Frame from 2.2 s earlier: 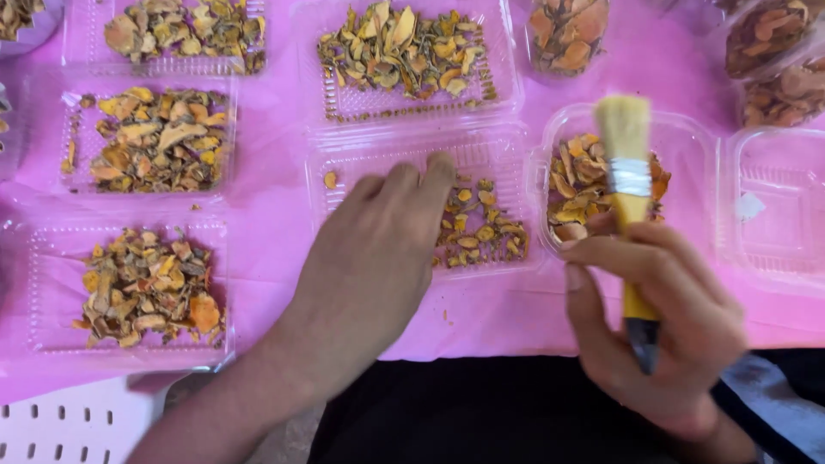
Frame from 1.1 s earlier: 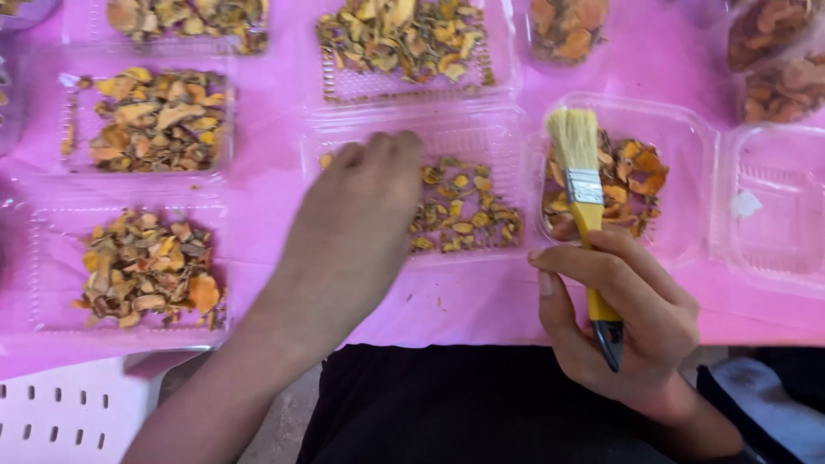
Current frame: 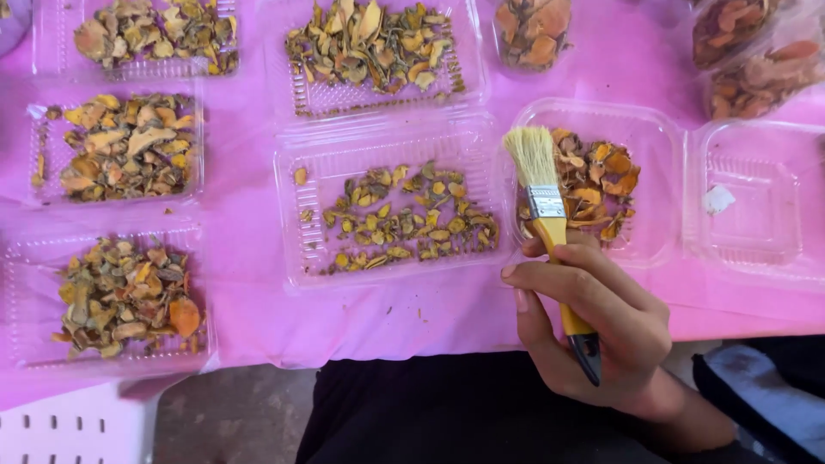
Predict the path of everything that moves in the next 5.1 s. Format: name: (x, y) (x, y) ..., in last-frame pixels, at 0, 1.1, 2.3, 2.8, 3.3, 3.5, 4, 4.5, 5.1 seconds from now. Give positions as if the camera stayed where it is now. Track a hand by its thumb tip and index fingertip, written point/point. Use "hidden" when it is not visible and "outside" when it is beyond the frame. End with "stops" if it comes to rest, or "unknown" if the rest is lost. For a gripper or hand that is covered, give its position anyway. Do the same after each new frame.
yellow-handled paintbrush: (556, 245) (549, 254) (497, 241) (476, 175) (490, 316) (545, 272) (462, 256) (549, 332) (648, 177)
small dried turmeric slice: hidden hidden (373, 224) (393, 229) (379, 216) (388, 228) (413, 260) (378, 236) (583, 186)
left hand: (316, 280)/(305, 253) (413, 196)/(392, 227) (368, 227)/(352, 262) (386, 243)/(380, 269) (377, 237)/(360, 268) (386, 245)/(379, 268) (399, 286)/(415, 298) (369, 254)/(389, 271) (329, 225)/(343, 209)
right hand: (527, 279)/(520, 272) (545, 288)/(528, 271) (502, 302)/(467, 258) (444, 217)/(428, 179) (524, 361)/(496, 315) (499, 296)/(471, 269) (429, 286)/(430, 261) (568, 333)/(532, 302) (581, 197)/(601, 181)

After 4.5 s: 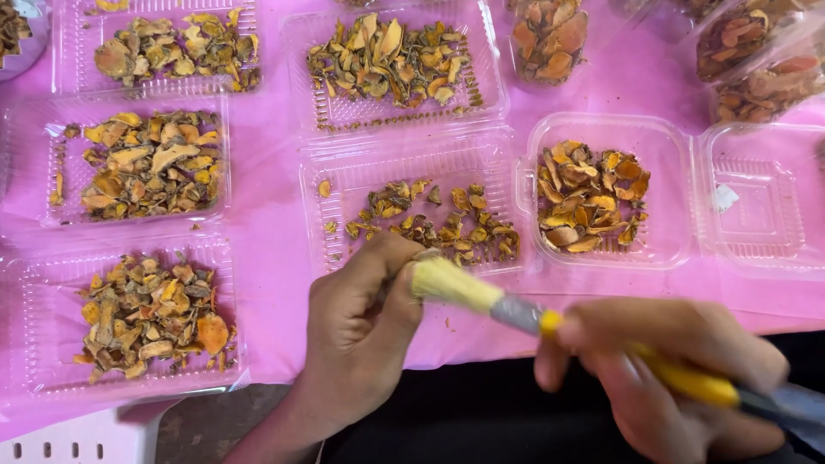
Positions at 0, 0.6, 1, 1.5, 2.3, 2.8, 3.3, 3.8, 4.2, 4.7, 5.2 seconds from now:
yellow-handled paintbrush: (606, 345) (681, 195) (542, 254) (517, 257) (505, 275) (594, 302) (561, 329) (486, 274) (558, 345) (515, 251) (569, 263)
small dried turmeric slice: (424, 256) (616, 203) hidden hidden hidden hidden hidden hidden hidden hidden hidden
small dried turmeric slice: hidden hidden hidden hidden (463, 287) (446, 278) (413, 261) (445, 274) (439, 267) (432, 257) (526, 240)
left hand: (418, 275)/(434, 290) (374, 246)/(384, 230) (322, 321)/(373, 240) (377, 263)/(387, 258) (452, 303)/(460, 311) (432, 286)/(437, 298) (418, 270)/(426, 280) (434, 284)/(440, 296) (419, 270)/(411, 298) (423, 268)/(430, 273) (445, 281)/(456, 265)
right hand: (627, 347)/(584, 317) (614, 213)/(634, 198) (530, 288)/(508, 272) (508, 283)/(487, 277) (470, 307)/(479, 292) (557, 322)/(567, 337) (597, 361)/(538, 315) (458, 291)/(458, 263) (564, 353)/(551, 306) (529, 315)/(478, 269) (517, 277)/(515, 270)

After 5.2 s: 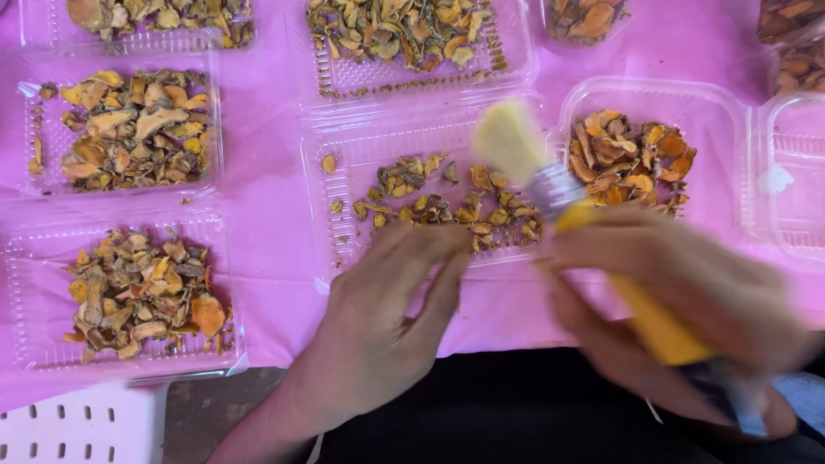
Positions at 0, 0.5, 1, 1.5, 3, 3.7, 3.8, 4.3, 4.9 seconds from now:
yellow-handled paintbrush: (606, 255) (749, 206) (624, 241) (518, 234) (502, 255) (600, 350) (557, 365) (533, 254) (673, 222)
small dried turmeric slice: (555, 226) (664, 209) hidden hidden hidden hidden hidden hidden hidden
thin dried turmeric slice: hidden hidden hidden (450, 255) (444, 280) (414, 234) (404, 240) (482, 281) hidden
left hand: (460, 270)/(473, 253) (379, 294)/(436, 245) (429, 242)/(415, 252) (440, 274)/(449, 254) (432, 293)/(438, 301) (403, 257)/(410, 278) (408, 259)/(419, 274) (460, 298)/(475, 280) (390, 230)/(421, 160)
right hand: (543, 268)/(541, 261) (671, 212)/(689, 204) (581, 247)/(582, 239) (464, 264)/(459, 245) (462, 278)/(464, 257) (603, 364)/(564, 306) (572, 378)/(535, 322) (503, 281)/(503, 266) (644, 235)/(643, 226)

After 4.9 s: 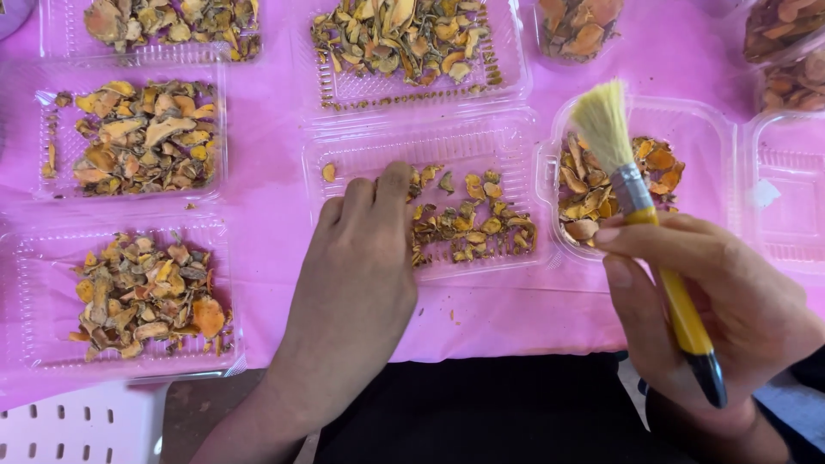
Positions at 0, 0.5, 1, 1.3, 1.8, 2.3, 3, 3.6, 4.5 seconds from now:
yellow-handled paintbrush: (647, 235) (614, 262) (611, 268) (589, 268) (497, 247) (574, 332) (588, 339) (492, 261) (556, 296)
small orange dried turmeric slice: hidden hidden (447, 208) (451, 231) (450, 257) (427, 245) (420, 246) (444, 255) (403, 234)
left hand: (380, 238)/(410, 172) (463, 221)/(483, 171) (446, 223)/(433, 245) (445, 241)/(432, 266) (440, 272)/(441, 287) (422, 263)/(402, 287) (413, 257)/(405, 281) (435, 278)/(448, 271) (403, 248)/(395, 273)
right hand: (620, 247)/(619, 238) (602, 275)/(589, 271) (604, 280)/(585, 268) (567, 296)/(556, 259) (456, 275)/(466, 252) (581, 356)/(570, 282) (586, 327)/(537, 293) (464, 277)/(459, 258) (546, 297)/(526, 292)

